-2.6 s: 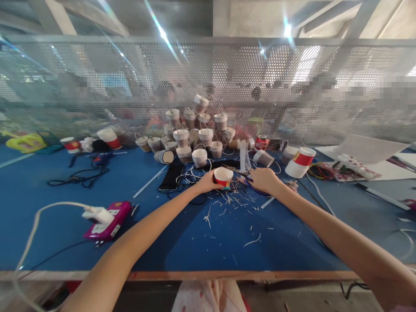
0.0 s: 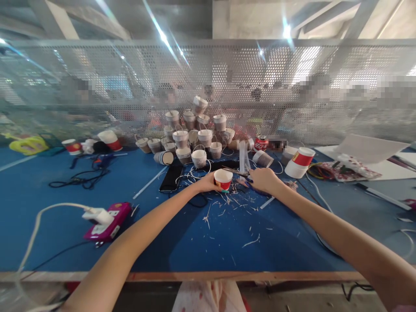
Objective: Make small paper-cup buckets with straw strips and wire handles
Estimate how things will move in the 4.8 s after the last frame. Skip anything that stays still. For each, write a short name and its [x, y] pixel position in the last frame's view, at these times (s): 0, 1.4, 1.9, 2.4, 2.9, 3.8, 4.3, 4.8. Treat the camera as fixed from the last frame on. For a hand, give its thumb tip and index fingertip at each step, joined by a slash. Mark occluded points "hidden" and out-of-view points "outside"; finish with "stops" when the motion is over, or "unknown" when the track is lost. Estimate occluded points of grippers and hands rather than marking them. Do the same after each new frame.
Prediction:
red and white trimmed paper cup: [223, 179] [223, 179] [223, 178] [223, 179] [223, 179] [219, 176] [216, 173] [213, 171]
left hand: [225, 192]/[228, 175] [226, 192]/[228, 174] [225, 192]/[229, 173] [224, 191]/[228, 175] [226, 191]/[223, 172] [222, 184]/[221, 171] [221, 178]/[220, 171] [220, 178]/[212, 165]
right hand: [240, 181]/[252, 177] [242, 179]/[253, 176] [244, 178]/[252, 175] [244, 179]/[252, 176] [242, 180]/[253, 177] [242, 172]/[252, 178] [239, 174]/[247, 181] [241, 174]/[246, 185]

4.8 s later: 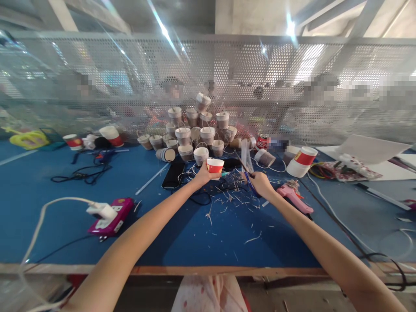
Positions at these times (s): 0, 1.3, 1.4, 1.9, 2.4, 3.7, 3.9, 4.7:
red and white trimmed paper cup: [215, 168] [212, 171] [213, 170] [223, 181] [227, 200] [213, 153] [211, 150] [217, 153]
purple-handled scissors: [248, 173] [255, 173] stops
pink hot glue gun: [294, 198] [294, 198] [294, 198] [294, 198] [292, 193] [276, 130] stops
left hand: [223, 175]/[214, 163] [212, 167]/[210, 152] [214, 161]/[210, 149] [226, 179]/[226, 167] [229, 208]/[235, 190] [212, 145]/[218, 144] [215, 152]/[217, 141] [226, 162]/[220, 147]
right hand: [243, 172]/[248, 183] [243, 162]/[245, 157] [230, 165]/[230, 153] [234, 180]/[237, 172] [286, 199]/[297, 189] [260, 143]/[271, 151] [258, 143]/[269, 151] [260, 144]/[263, 149]

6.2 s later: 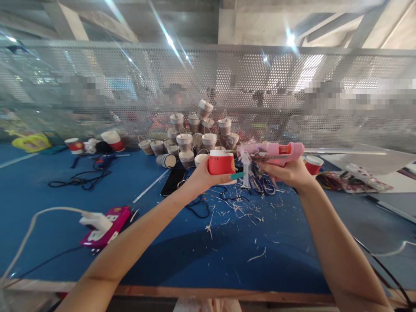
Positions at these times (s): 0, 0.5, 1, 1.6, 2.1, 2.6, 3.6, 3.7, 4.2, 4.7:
red and white trimmed paper cup: [222, 165] [221, 164] [219, 162] [217, 162] [217, 162] [219, 186] [233, 208] [233, 207] [225, 193] [230, 201]
pink hot glue gun: [274, 153] [274, 152] [272, 152] [269, 151] [307, 157] [325, 206] [329, 211] stops
thin straw strip: hidden hidden hidden hidden hidden hidden [254, 178] [253, 180] [246, 190] [249, 179]
left hand: [236, 178]/[227, 160] [235, 176]/[227, 160] [235, 174]/[225, 158] [229, 174]/[219, 156] [228, 175]/[218, 155] [229, 197]/[220, 178] [234, 226]/[236, 198] [234, 225]/[236, 195] [231, 205]/[224, 185] [234, 218]/[231, 193]
right hand: [257, 164]/[253, 158] [259, 164]/[252, 156] [258, 163]/[252, 158] [255, 163]/[251, 160] [301, 165]/[307, 166] [314, 199]/[325, 196] [254, 176]/[254, 184] [257, 176]/[255, 178] [268, 171]/[257, 179] [261, 172]/[249, 173]

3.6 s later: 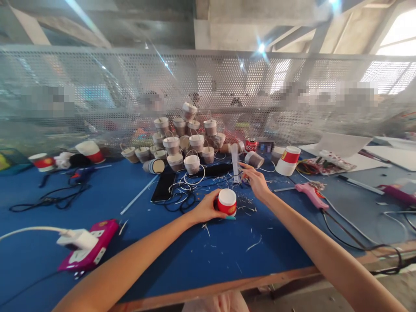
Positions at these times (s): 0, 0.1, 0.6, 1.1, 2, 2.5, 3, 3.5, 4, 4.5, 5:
red and white trimmed paper cup: [227, 203] [227, 202] [218, 190] [224, 197] stops
thin straw strip: [243, 172] [242, 174] [238, 184] [238, 173] [240, 177] [245, 178] [244, 164] [241, 168] [244, 163] [240, 172] [242, 175]
left hand: [230, 220]/[229, 193] [230, 219]/[228, 191] [225, 201]/[215, 183] [229, 212]/[224, 190] [245, 178]/[246, 178] [243, 180]/[247, 179] [237, 162]/[235, 164] [242, 158]/[242, 159] [230, 161]/[228, 162] [242, 169]/[244, 165] [223, 154]/[220, 163]
right hand: [243, 170]/[243, 177] [246, 169]/[245, 172] [255, 163]/[246, 172] [249, 165]/[238, 168] [240, 174]/[240, 175] unknown

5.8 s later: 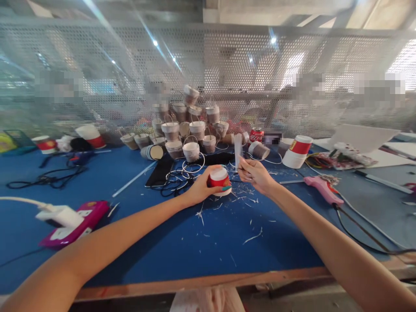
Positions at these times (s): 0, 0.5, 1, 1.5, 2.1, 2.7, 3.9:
thin straw strip: [238, 165] [224, 167] [221, 172] [220, 177] stops
left hand: [224, 189]/[221, 168] [224, 193]/[222, 165] [223, 195]/[222, 166] [216, 185]/[216, 185] [212, 181]/[213, 184] [214, 183]/[215, 166] [213, 183]/[216, 184]
right hand: [239, 159]/[244, 171] [229, 169]/[232, 165] [225, 176]/[224, 172] [224, 179]/[226, 174] [220, 182]/[225, 183] [222, 178]/[224, 182] [219, 180]/[224, 188]

